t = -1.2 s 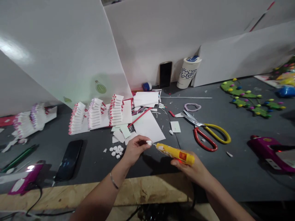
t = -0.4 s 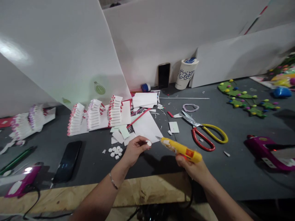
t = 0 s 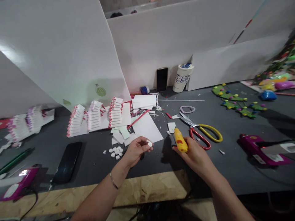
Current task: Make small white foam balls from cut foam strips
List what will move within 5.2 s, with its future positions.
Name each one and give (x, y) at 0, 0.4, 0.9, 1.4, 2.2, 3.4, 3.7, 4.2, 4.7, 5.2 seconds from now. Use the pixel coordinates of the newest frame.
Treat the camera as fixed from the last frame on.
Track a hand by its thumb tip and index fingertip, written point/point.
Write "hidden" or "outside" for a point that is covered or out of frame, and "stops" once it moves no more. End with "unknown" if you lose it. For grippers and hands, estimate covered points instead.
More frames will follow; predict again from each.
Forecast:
yellow hot glue gun: (180, 141) (172, 141) (177, 143) stops
small white foam ball: (150, 144) (150, 146) (152, 146) (153, 149) (151, 147) (146, 143) (147, 144) (150, 143) (149, 143) (146, 140)
left hand: (152, 147)/(149, 144) (153, 149)/(149, 145) (155, 152)/(152, 148) (156, 152)/(154, 148) (154, 149)/(152, 146) (149, 146)/(146, 143) (151, 146)/(145, 144) (150, 148)/(150, 140) (149, 145)/(152, 141) (146, 142)/(147, 139)
right hand: (174, 147)/(179, 144) (173, 143)/(170, 138) (156, 144)/(154, 147) (156, 145)/(155, 148) (154, 145)/(154, 149) (151, 148)/(145, 147) (149, 148)/(148, 146) (150, 145)/(150, 145) (150, 144)/(151, 146) (152, 140)/(150, 148)

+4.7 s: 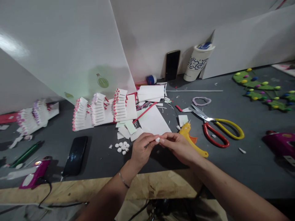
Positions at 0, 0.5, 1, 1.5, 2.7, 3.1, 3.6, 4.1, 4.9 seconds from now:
left hand: (157, 142)/(161, 137) (153, 139)/(155, 135) (154, 138)/(155, 135) (156, 139)/(153, 130) (156, 140)/(158, 136) (160, 143)/(159, 136) (157, 140)/(159, 138) (159, 142)/(159, 135) (160, 145)/(160, 140)
right hand: (159, 141)/(159, 143) (161, 137)/(159, 145) (160, 140)/(153, 140) (159, 135)/(156, 133) (158, 138)/(156, 137) (159, 139)/(159, 135) (158, 139)/(155, 133) (157, 141)/(157, 142) (159, 143)/(160, 145)

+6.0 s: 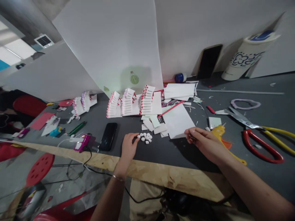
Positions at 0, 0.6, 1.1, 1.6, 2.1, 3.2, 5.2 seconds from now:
white foam sheet: (179, 90) (179, 90) (179, 90) (179, 90) (179, 90) (178, 87) (181, 179)
left hand: (138, 138)/(140, 135) (141, 134)/(142, 128) (159, 121)/(161, 122) (151, 135)/(155, 130) (155, 132)/(158, 130) (171, 74)/(173, 76) (171, 180)/(170, 178)
right hand: (189, 130)/(186, 133) (197, 129)/(194, 133) (244, 143)/(237, 146) (213, 154)/(209, 156) (245, 136)/(234, 133) (245, 133)/(238, 127) (193, 174)/(192, 163)

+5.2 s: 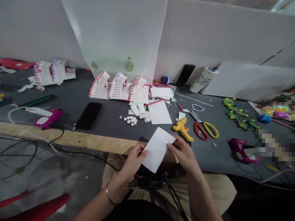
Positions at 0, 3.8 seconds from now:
white foam sheet: (157, 149) (147, 143)
scissors with red and yellow handles: (200, 123) (179, 184)
left hand: (150, 151)/(148, 152) (154, 154)/(151, 146)
right hand: (166, 145)/(165, 140) (194, 193)/(165, 180)

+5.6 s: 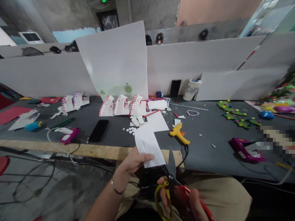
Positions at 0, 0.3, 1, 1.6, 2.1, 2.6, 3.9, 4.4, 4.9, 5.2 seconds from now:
white foam sheet: (150, 146) (153, 147) (154, 130) (154, 132) (154, 133) (154, 135) (154, 133) (153, 133) (154, 136) (153, 136)
scissors with red and yellow handles: (174, 182) (172, 171) (169, 153) (168, 156) (167, 157) (166, 154) (166, 153) (164, 155) (164, 151) (164, 150)
left hand: (156, 159)/(155, 150) (159, 160)/(158, 151) (159, 135)/(159, 130) (158, 138)/(159, 130) (155, 135)/(158, 130) (157, 136)/(159, 132) (157, 136)/(159, 131) (156, 133)/(158, 130) (156, 136)/(159, 133) (156, 136)/(159, 134)

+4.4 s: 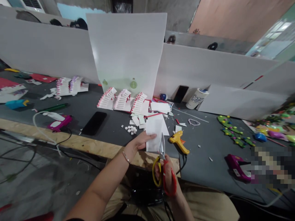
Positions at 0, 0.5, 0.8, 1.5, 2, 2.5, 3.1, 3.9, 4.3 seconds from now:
white foam sheet: (154, 136) (154, 139) (154, 140) (155, 140) (155, 141) (156, 141) (156, 142) (154, 136) (154, 135)
scissors with red and yellow handles: (163, 161) (164, 158) (164, 156) (164, 155) (165, 153) (166, 153) (167, 152) (194, 140) (195, 138)
left hand: (157, 136)/(159, 133) (158, 139)/(160, 137) (158, 140)/(159, 138) (159, 140)/(160, 138) (159, 141)/(160, 139) (159, 142)/(160, 139) (159, 143)/(160, 141) (157, 134)/(159, 131) (157, 133)/(157, 129)

